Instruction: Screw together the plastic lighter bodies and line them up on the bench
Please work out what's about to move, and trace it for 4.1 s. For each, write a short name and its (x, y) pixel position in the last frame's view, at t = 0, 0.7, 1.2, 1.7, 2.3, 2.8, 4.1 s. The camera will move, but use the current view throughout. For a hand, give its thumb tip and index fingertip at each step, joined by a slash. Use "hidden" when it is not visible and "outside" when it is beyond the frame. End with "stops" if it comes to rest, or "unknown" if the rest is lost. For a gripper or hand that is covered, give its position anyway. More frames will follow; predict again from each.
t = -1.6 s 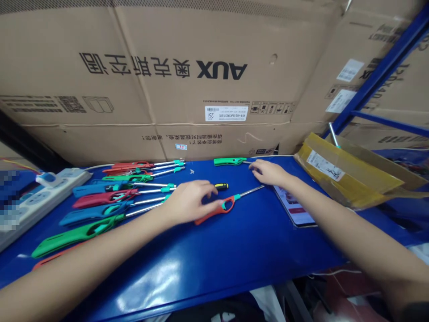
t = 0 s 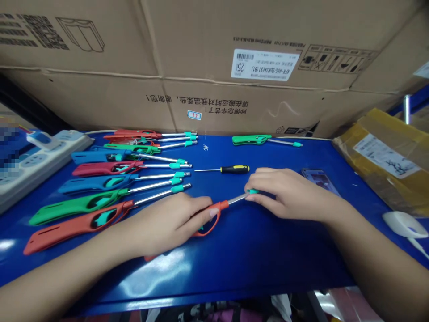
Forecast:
orange long-neck lighter: (208, 217) (244, 210) (246, 208) (240, 209) (233, 212) (230, 211) (236, 210)
black and yellow screwdriver: (228, 170) (232, 171) (262, 182) (247, 196) (220, 184) (223, 186) (230, 183)
left hand: (215, 212)/(204, 226) (211, 220)/(216, 208) (221, 222)/(222, 209) (221, 222)/(222, 209) (217, 219)/(219, 210) (219, 220)/(221, 206) (216, 221)/(223, 207)
right hand: (249, 196)/(250, 199) (239, 176)/(236, 169) (281, 171)/(266, 167) (250, 201)/(245, 188) (188, 197)/(205, 183) (196, 187)/(210, 185) (200, 187)/(216, 191)

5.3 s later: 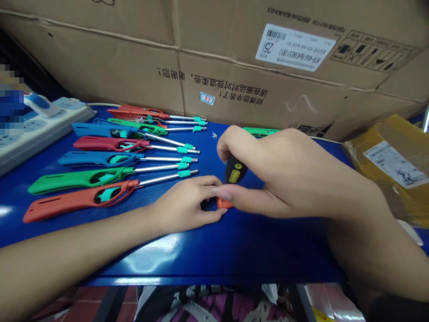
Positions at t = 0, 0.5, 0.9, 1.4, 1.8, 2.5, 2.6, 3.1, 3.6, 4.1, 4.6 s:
orange long-neck lighter: (229, 204) (242, 199) (227, 203) (237, 199) (240, 199) (242, 200) (241, 199) (241, 201) (243, 199) (245, 199) (250, 194)
black and yellow screwdriver: (233, 172) (237, 173) (239, 171) (234, 173) (235, 175) (243, 172) (237, 174) (240, 174) (242, 173) (242, 173) (255, 155)
right hand: (223, 178)/(222, 157) (237, 168)/(231, 167) (224, 185)/(230, 170) (231, 175)/(219, 164) (233, 178)/(227, 167) (234, 176)/(232, 169) (235, 175)/(226, 164) (231, 181)/(230, 169) (237, 181)/(219, 154) (235, 173)/(225, 157) (263, 137)/(265, 155)

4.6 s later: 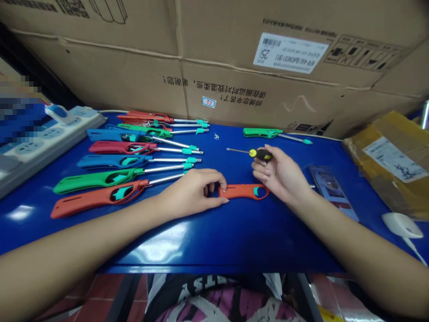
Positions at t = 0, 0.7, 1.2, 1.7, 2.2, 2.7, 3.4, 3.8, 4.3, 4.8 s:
orange long-neck lighter: (251, 191) (254, 191) (257, 191) (257, 191) (257, 191) (259, 192) (245, 166) (242, 172) (245, 178) (245, 182)
left hand: (226, 202)/(225, 194) (224, 193)/(223, 192) (225, 153)/(219, 155) (221, 141)/(220, 141) (219, 138)/(220, 137) (252, 202)/(255, 188) (250, 183)/(246, 166) (248, 191)/(240, 163) (252, 197)/(244, 171) (241, 217)/(242, 171)
right hand: (262, 137)/(265, 154) (263, 147)/(267, 154) (263, 149)/(268, 153) (265, 147)/(270, 153) (267, 145)/(270, 152) (255, 161)/(256, 155) (244, 180)/(243, 170) (244, 175)/(241, 169) (246, 184)/(245, 179) (246, 187)/(247, 180)

